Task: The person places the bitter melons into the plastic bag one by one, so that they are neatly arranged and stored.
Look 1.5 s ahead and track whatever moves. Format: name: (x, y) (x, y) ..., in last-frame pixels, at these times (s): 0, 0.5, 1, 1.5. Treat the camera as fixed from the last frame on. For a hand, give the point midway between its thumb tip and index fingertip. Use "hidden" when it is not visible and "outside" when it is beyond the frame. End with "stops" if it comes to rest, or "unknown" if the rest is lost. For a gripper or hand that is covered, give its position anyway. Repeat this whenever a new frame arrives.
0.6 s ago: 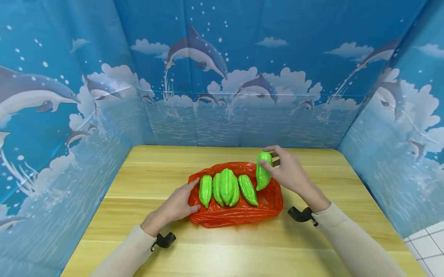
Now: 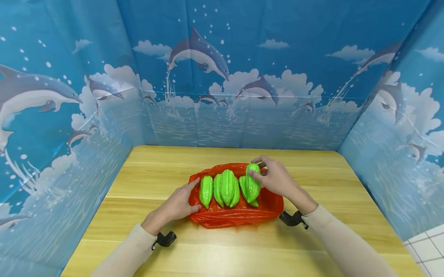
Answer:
green bitter melon: (253, 182) (249, 184) (248, 185) (244, 185)
right hand: (257, 168) (252, 170) (251, 170) (247, 170)

